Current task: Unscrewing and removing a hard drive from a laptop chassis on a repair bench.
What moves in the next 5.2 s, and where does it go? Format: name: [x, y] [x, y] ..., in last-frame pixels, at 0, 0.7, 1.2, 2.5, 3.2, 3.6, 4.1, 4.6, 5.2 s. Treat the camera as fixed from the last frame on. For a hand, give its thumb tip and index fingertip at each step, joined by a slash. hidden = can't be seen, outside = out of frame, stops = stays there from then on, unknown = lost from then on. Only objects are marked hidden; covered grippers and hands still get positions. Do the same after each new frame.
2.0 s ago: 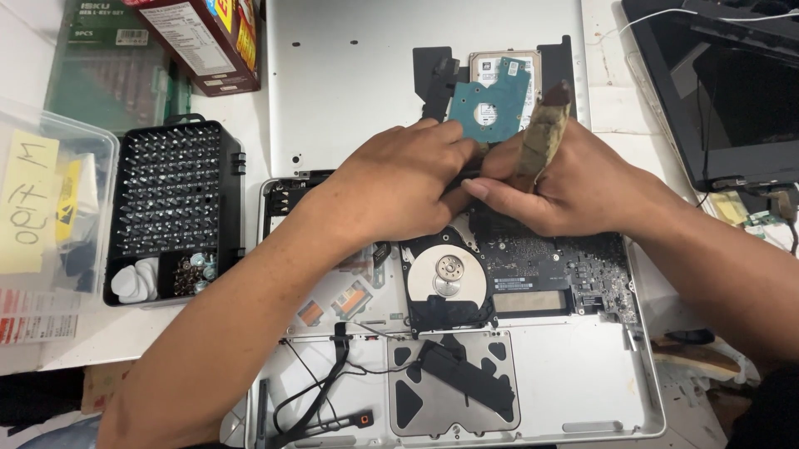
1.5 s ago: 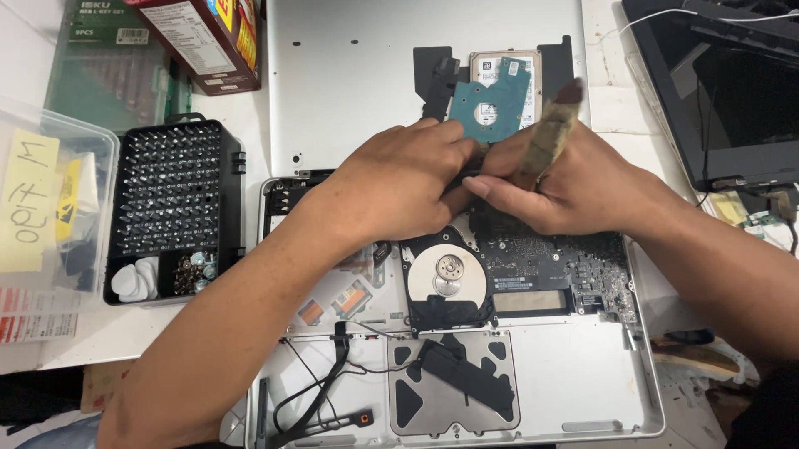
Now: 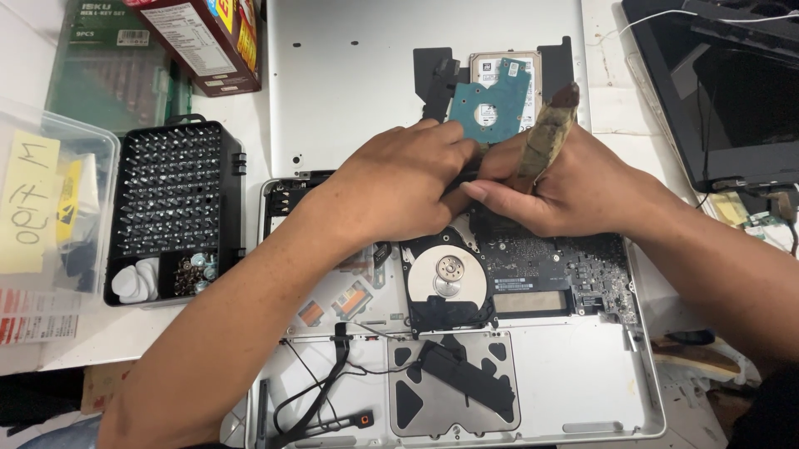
brush with worn wooden handle: [541, 151] [540, 148] [538, 145] [539, 147] [540, 140] [559, 131] [608, 49] [507, 68] [541, 143]
left hand: [472, 198]/[457, 176] [474, 199]/[457, 177] [472, 199]/[454, 182] [473, 198]/[462, 176] [473, 194]/[460, 180] [476, 196]/[474, 173] [478, 193]/[466, 164] [478, 196]/[457, 175] [475, 198]/[465, 174]
right hand: [469, 191]/[520, 203] [469, 190]/[514, 203] [469, 192]/[486, 203] [472, 189]/[515, 204] [471, 185]/[484, 202] [486, 168]/[510, 196] [577, 6]/[552, 82] [516, 95]/[526, 70] [516, 209]/[526, 203]

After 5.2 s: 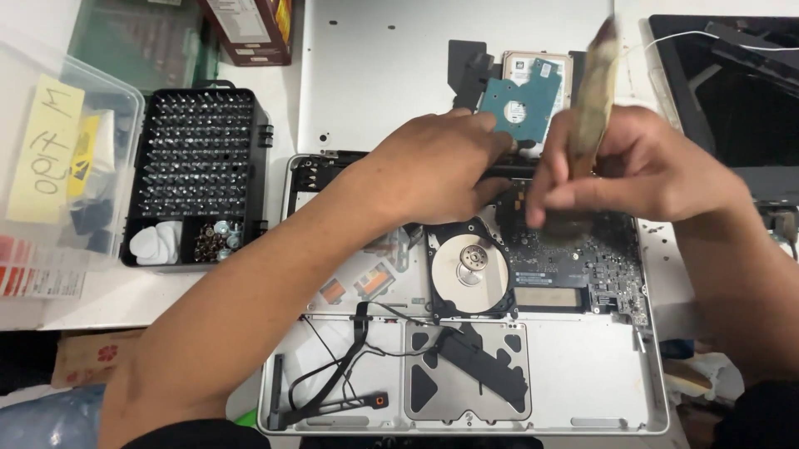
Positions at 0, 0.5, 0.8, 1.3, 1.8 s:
brush with worn wooden handle: [584, 140] [570, 126] [578, 122] [613, 70] [599, 92]
left hand: [502, 192]/[492, 168] [503, 189]/[493, 165] [500, 185]/[490, 170] [510, 188]/[498, 158] [516, 183]/[496, 158]
right hand: [552, 203]/[563, 198] [535, 176]/[539, 170] [542, 167]/[547, 162] [561, 79]/[563, 90] [545, 85]/[566, 66]

